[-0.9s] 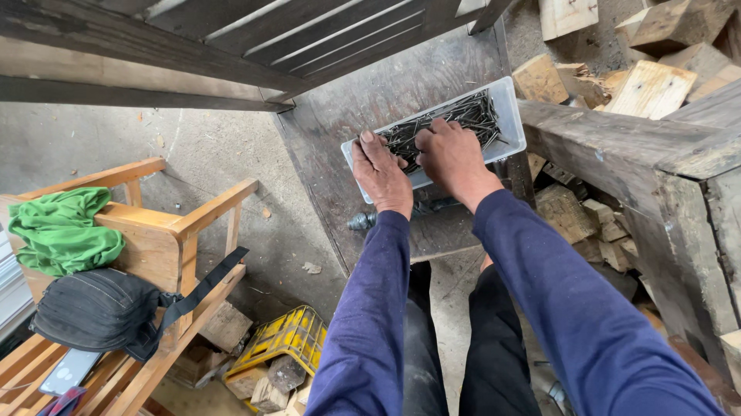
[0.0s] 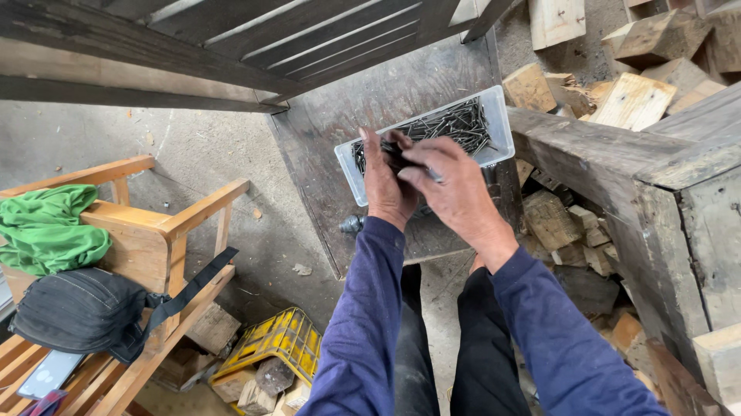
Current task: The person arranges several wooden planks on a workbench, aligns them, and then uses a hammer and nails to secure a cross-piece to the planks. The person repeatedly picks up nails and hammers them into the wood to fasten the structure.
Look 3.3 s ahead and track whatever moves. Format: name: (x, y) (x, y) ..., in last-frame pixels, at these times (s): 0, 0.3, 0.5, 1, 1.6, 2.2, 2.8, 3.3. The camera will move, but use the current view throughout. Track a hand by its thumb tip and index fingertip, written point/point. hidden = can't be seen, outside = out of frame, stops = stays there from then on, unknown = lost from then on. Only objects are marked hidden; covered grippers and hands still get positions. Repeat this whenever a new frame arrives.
handful of dark metal nails: (394, 155) (392, 163) (399, 171) (392, 166) (384, 189) (384, 178) (403, 185) (434, 194)
left hand: (363, 132)/(393, 142) (358, 129)/(382, 142) (358, 133)/(383, 140) (366, 140)/(383, 145) (365, 150)/(374, 150) (362, 141)/(381, 154) (395, 152)/(408, 158) (438, 171)/(437, 169)
right hand: (417, 166)/(418, 151) (417, 176)/(418, 158) (414, 183)/(414, 177) (413, 183)/(412, 166) (421, 137)/(421, 133) (434, 159)/(433, 149) (431, 153)/(432, 151) (462, 181)/(456, 179)

